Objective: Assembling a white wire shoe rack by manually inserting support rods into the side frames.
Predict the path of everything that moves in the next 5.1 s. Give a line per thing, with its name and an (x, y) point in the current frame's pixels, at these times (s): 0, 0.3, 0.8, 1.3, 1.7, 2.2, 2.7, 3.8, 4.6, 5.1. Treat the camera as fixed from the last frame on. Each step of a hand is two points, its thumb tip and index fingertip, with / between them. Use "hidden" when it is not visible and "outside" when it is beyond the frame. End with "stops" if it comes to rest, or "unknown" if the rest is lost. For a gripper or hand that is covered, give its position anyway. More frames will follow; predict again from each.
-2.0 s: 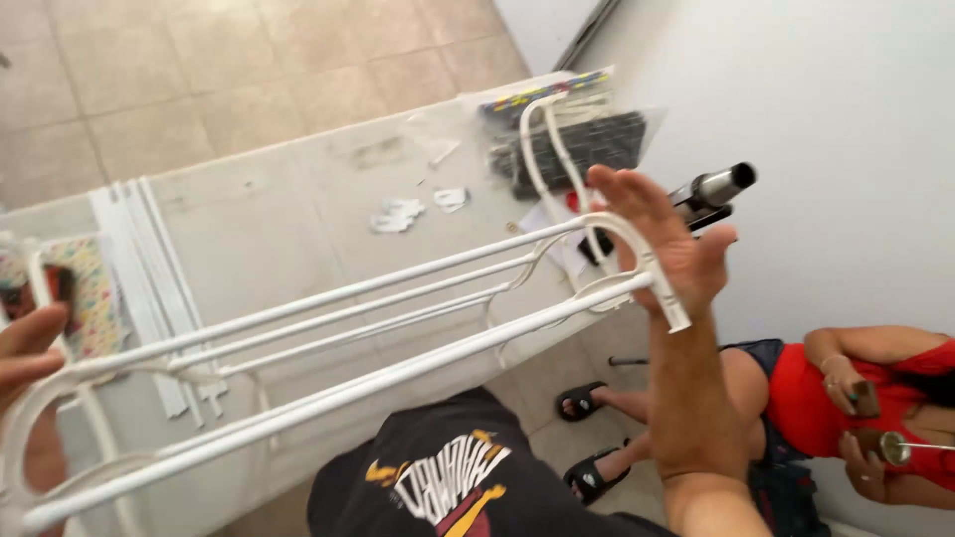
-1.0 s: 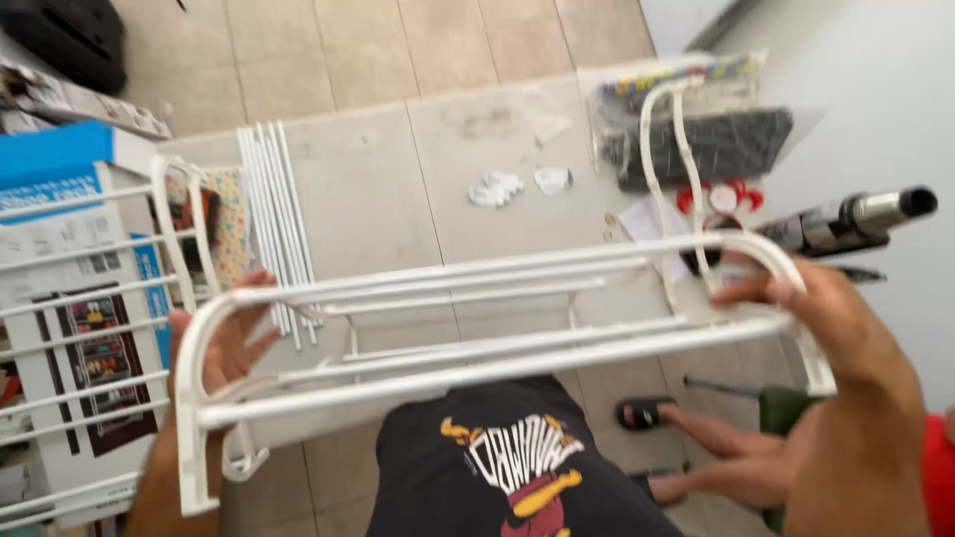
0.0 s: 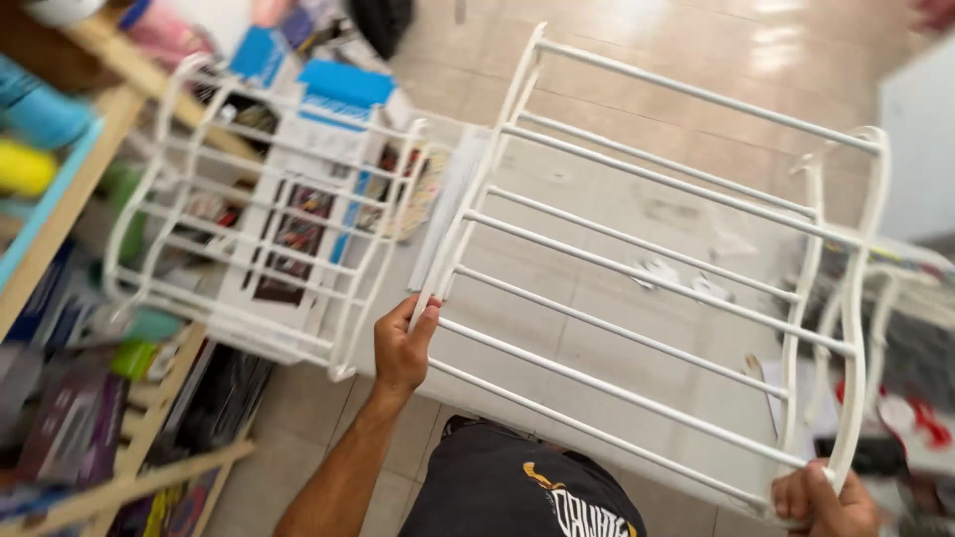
assembled white shoe rack section: (649, 276) (546, 245) (81, 281) outside outside outside (15, 197) (649, 407) stops
white wavy side frame: (865, 336) (865, 336) (865, 336) (865, 336) (865, 336) (865, 336) (865, 336) (865, 336) (934, 405) outside
white wavy side frame: (868, 340) (868, 340) (868, 340) (868, 340) (868, 340) (868, 340) (868, 340) (868, 340) (938, 408) outside
left hand: (432, 305)/(443, 305) (321, 360)/(328, 346) (47, 285)/(78, 286) (34, 223)/(43, 216) (64, 230)/(32, 212) (137, 285)/(112, 268) (181, 307)/(159, 290) (391, 421)/(402, 419) (499, 423)/(508, 419) unknown
right hand: (816, 465)/(805, 480) (747, 356)/(716, 360) (425, 326)/(431, 334) (339, 327)/(342, 334) (330, 325)/(335, 328) (309, 339)/(319, 329) (301, 336)/(318, 319) (440, 421)/(454, 411) (777, 444)/(800, 452) (805, 457)/(807, 459)

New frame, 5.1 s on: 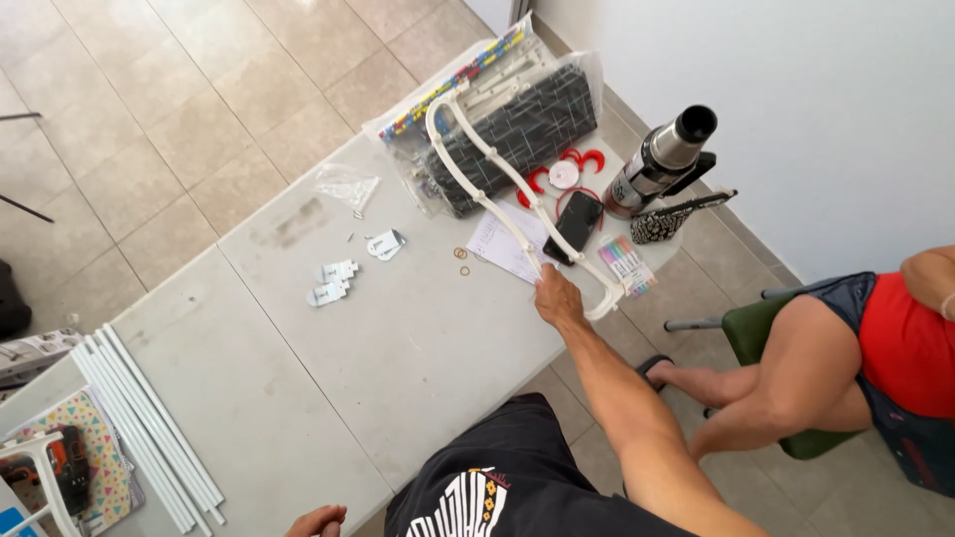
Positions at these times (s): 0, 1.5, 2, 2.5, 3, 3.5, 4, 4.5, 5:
white wavy side frame: (507, 209) outside outside outside outside outside outside outside outside
white wavy side frame: (507, 212) outside outside outside outside outside outside (274, 447) outside
small tan rubber band: hidden (286, 438) (331, 411) (357, 388) (400, 258) (465, 281) stops
right hand: (538, 284)/(543, 282) (302, 444)/(300, 431) (356, 412)/(369, 417) (378, 369)/(386, 371) (416, 267)/(416, 277) (504, 301)/(506, 293) (477, 319)/(476, 278) (489, 302)/(464, 290) (374, 519)/(351, 455)

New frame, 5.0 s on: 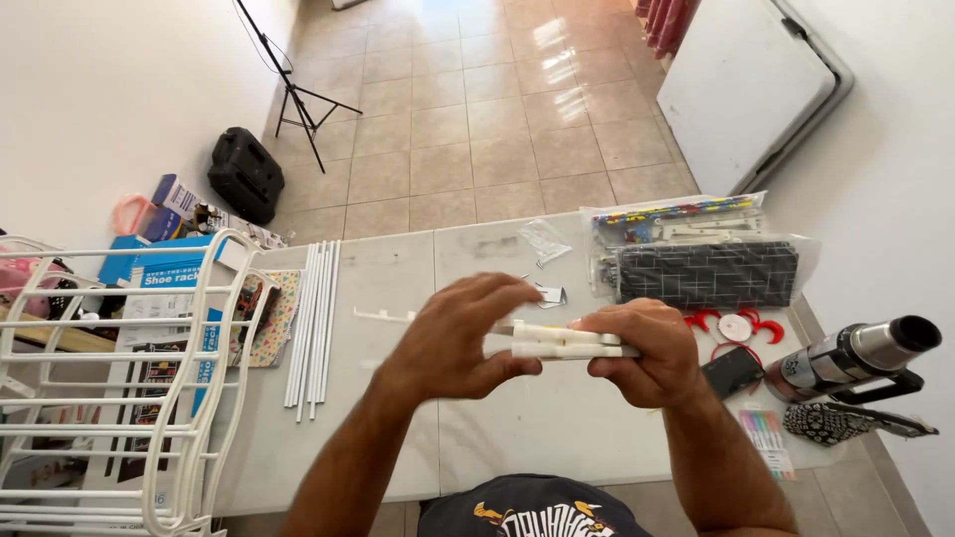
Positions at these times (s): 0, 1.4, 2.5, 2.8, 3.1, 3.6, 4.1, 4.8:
white wavy side frame: (545, 346) (505, 325) (508, 342) (466, 367) (414, 389) (404, 392) (460, 415) (476, 449)
white wavy side frame: (515, 331) (503, 319) (506, 334) (465, 355) (416, 374) (408, 380) (464, 405) (578, 357)
small tan rubber band: (555, 334) (577, 253) (579, 271) (628, 260) (631, 360) (638, 379) (638, 379) hidden
left hand: (540, 365)/(533, 307) (500, 363)/(471, 368) (490, 379)/(476, 384) (439, 401)/(430, 407) (383, 414)/(375, 430) (365, 409)/(356, 427) (357, 398)/(365, 414) (360, 464)/(376, 467)
right hand: (594, 362)/(584, 328) (573, 262)/(591, 259) (587, 263)/(585, 275) (632, 273)/(629, 279) (634, 367)/(629, 374) (641, 361)/(645, 354) (551, 415)/(556, 407) (623, 401)/(635, 413)

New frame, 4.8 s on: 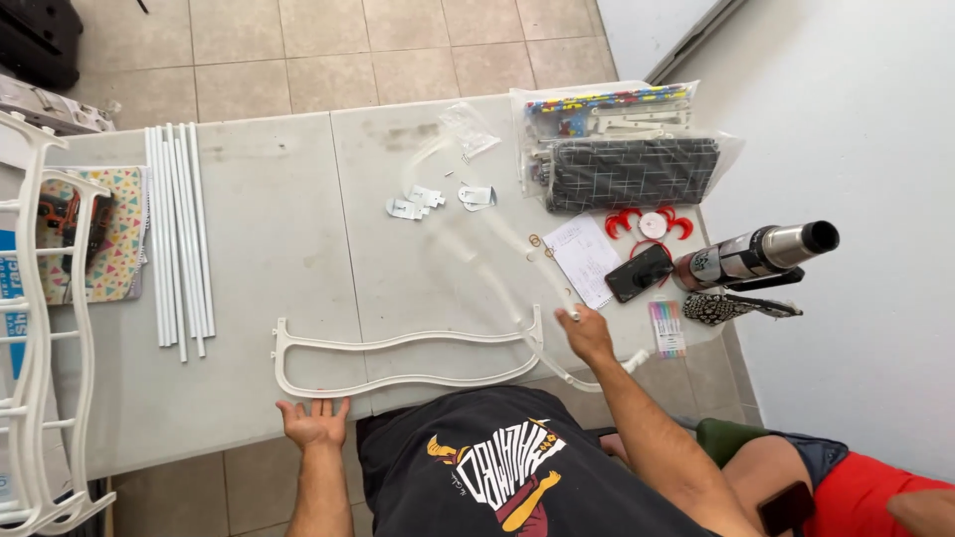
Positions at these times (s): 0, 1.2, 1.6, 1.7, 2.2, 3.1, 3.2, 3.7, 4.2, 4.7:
white wavy side frame: (406, 362) (396, 363) (407, 352) (401, 342) (381, 259) (418, 328) (419, 332) (427, 334) stops
white wavy side frame: (515, 268) (595, 213) stops
white support rod: hidden hidden hidden hidden hidden hidden hidden (194, 217) (196, 213) (334, 241)
right hand: (557, 309)/(566, 318) (519, 359)/(534, 354) (515, 335)/(520, 338) (508, 324)/(514, 325) (435, 296)/(435, 277) (506, 348)/(506, 345) (506, 352)/(505, 342) (491, 405)/(495, 401) (496, 435)/(502, 434) (365, 299)/(379, 273)

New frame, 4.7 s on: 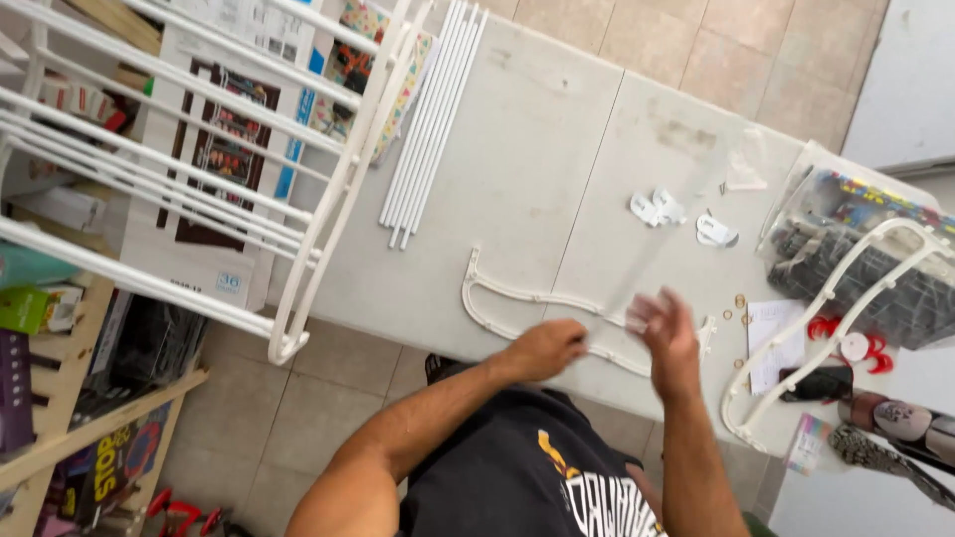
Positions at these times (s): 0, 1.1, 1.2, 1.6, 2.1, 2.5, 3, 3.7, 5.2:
white wavy side frame: (575, 321) (587, 314) (589, 312) (590, 312) (580, 321) (574, 308) (556, 277) (595, 332) (593, 323)
white support rod: (657, 251) (632, 332) (633, 328) (630, 265) (641, 271) (747, 297) (878, 386) (953, 439) outside
left hand: (579, 346)/(577, 341) (483, 292)/(474, 288) (483, 291)/(475, 288) (484, 290)/(476, 289) (488, 282)/(476, 273) (503, 263)/(503, 252) (630, 349)/(644, 300) (841, 467)/(773, 391) (832, 440)/(766, 416)
right hand: (653, 319)/(662, 294) (579, 308)/(579, 316) (577, 303)/(577, 312) (543, 272)/(551, 278) (561, 272)/(569, 282) (668, 285)/(661, 284) (836, 374)/(837, 359) (908, 431)/(902, 408) (940, 470)/(932, 447)

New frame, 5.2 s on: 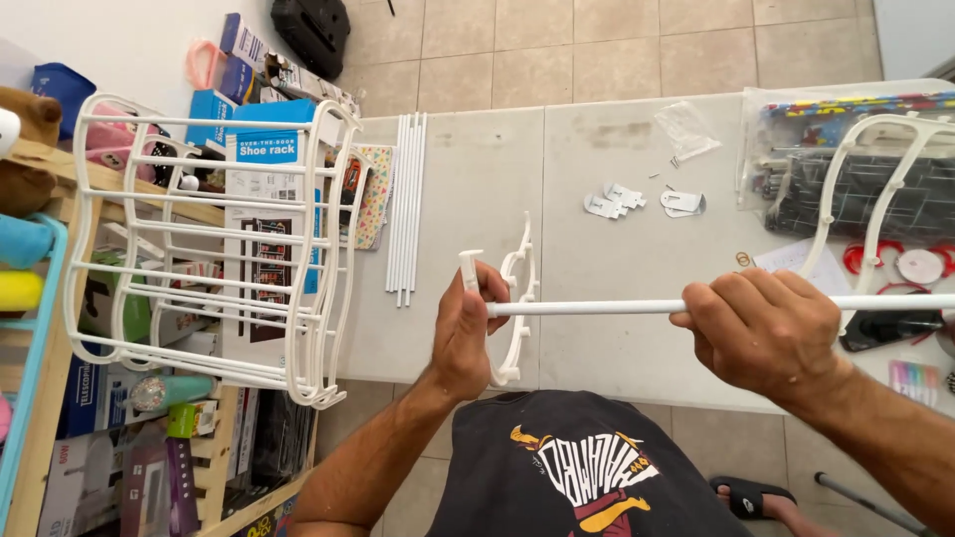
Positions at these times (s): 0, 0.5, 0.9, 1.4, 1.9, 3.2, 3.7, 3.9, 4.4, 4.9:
white wavy side frame: (500, 306) (497, 295) (493, 281) (503, 296) (506, 291) (356, 385) (349, 377) (357, 376) (350, 330) (406, 271)
white support rod: (731, 306) (733, 315) (739, 315) (731, 290) (732, 287) (488, 293) (483, 318) (491, 314) (506, 212) (595, 188)
white support rod: hidden hidden hidden hidden hidden (419, 197) (429, 201) (455, 198) (533, 187) (686, 311)
left hand: (473, 291)/(505, 305) (489, 293)/(510, 307) (494, 294)/(512, 308) (489, 274)/(514, 292) (517, 289)/(520, 287) (318, 422)/(323, 389) (290, 428)/(315, 394) (294, 427)/(316, 392) (344, 363)/(341, 317) (391, 311)/(397, 230)
right hand: (675, 308)/(701, 298) (689, 307)/(717, 321) (675, 311)/(694, 330) (653, 295)/(682, 288) (657, 293)/(682, 299) (441, 268)/(422, 255) (441, 245)/(432, 241) (443, 227)/(463, 217) (558, 226)/(557, 230) (691, 319)/(677, 304)

